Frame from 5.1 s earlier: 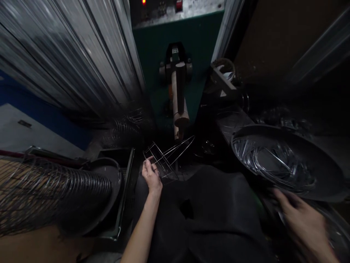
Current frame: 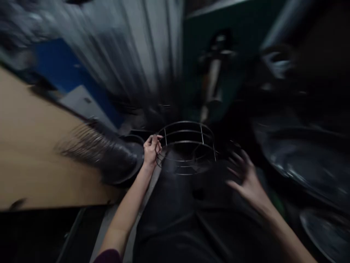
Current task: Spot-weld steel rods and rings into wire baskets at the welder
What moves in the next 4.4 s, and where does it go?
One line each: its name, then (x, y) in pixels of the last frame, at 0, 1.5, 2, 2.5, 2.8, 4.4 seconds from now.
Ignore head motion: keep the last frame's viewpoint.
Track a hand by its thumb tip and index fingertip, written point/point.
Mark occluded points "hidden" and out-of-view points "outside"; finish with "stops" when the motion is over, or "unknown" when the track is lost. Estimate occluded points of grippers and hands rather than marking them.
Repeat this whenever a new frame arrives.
round wire basket: (186, 148) (210, 166) (211, 165) (215, 162) (211, 148) (197, 144)
U-shaped steel rod: hidden (325, 144) (243, 140) (213, 133) (215, 134) (207, 133)
left hand: (154, 135)/(159, 138) (200, 162)/(201, 149) (204, 159)/(206, 145) (205, 156)/(204, 143) (203, 144)/(201, 130) unknown
right hand: (228, 179)/(244, 148) (316, 139)/(307, 136) (237, 133)/(237, 137) (214, 126)/(216, 127) (212, 115)/(215, 117) (304, 158)/(301, 158)

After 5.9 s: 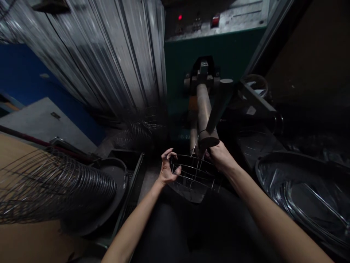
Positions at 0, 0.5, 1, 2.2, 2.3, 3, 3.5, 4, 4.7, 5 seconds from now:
round wire basket: (194, 175) (193, 177) (192, 176) (212, 238) (213, 239) (207, 239) (215, 232) (203, 184) (201, 171) (198, 168)
right hand: (204, 135)/(204, 141) (199, 138)/(203, 142) (197, 138)/(201, 140) (211, 165)/(207, 159) (211, 165)/(208, 158) (207, 221)/(208, 230) (201, 209)/(206, 206) (204, 156)/(210, 158) (200, 145)/(207, 146) (209, 140)/(213, 144)

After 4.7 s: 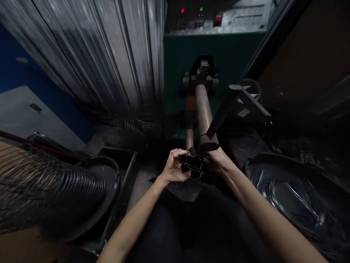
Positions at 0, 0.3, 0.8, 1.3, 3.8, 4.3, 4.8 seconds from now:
round wire basket: (196, 170) (195, 168) (192, 170) (197, 171) (190, 168) stops
left hand: (189, 169)/(186, 153) (187, 169)/(181, 151) (184, 168)/(179, 154) (188, 170)/(183, 149) (175, 160)/(171, 144) stops
right hand: (198, 145)/(204, 146) (207, 141)/(210, 144) (200, 138)/(205, 142) (205, 140)/(209, 145) (196, 116)/(194, 117) unknown

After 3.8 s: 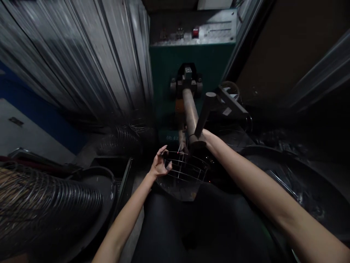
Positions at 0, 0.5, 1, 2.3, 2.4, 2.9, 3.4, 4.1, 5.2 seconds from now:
round wire basket: (185, 168) (184, 167) (186, 168) outside outside outside outside (207, 261) (202, 257)
left hand: (171, 162)/(166, 147) (171, 162)/(165, 146) (171, 162)/(164, 147) (199, 209)/(202, 198) (202, 212)/(205, 199) (200, 214)/(207, 201) (189, 202)/(200, 192) (188, 193)/(196, 184) (194, 182)/(195, 182)

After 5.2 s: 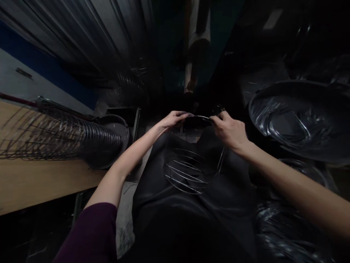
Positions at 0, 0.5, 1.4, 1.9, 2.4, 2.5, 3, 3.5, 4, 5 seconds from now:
round wire basket: (190, 162) (190, 164) (202, 138) (200, 202) (198, 216) (197, 215) (197, 213) (193, 209) (186, 186) (190, 159)
left hand: (191, 114)/(193, 116) (192, 113)/(194, 116) (208, 102)/(205, 101) (200, 126)/(201, 126) (197, 146)/(200, 144) (194, 148)/(200, 145) (188, 152)/(195, 151) (181, 140)/(192, 137) (181, 115)/(181, 113) (181, 94)/(182, 95)
right hand: (213, 122)/(209, 120) (207, 126)/(212, 133) (231, 100)/(229, 77) (238, 130)/(230, 124) (248, 163)/(240, 154) (248, 165)/(239, 156) (252, 170)/(233, 158) (226, 150)/(214, 136) (204, 118)/(200, 116) (204, 95)/(199, 96)

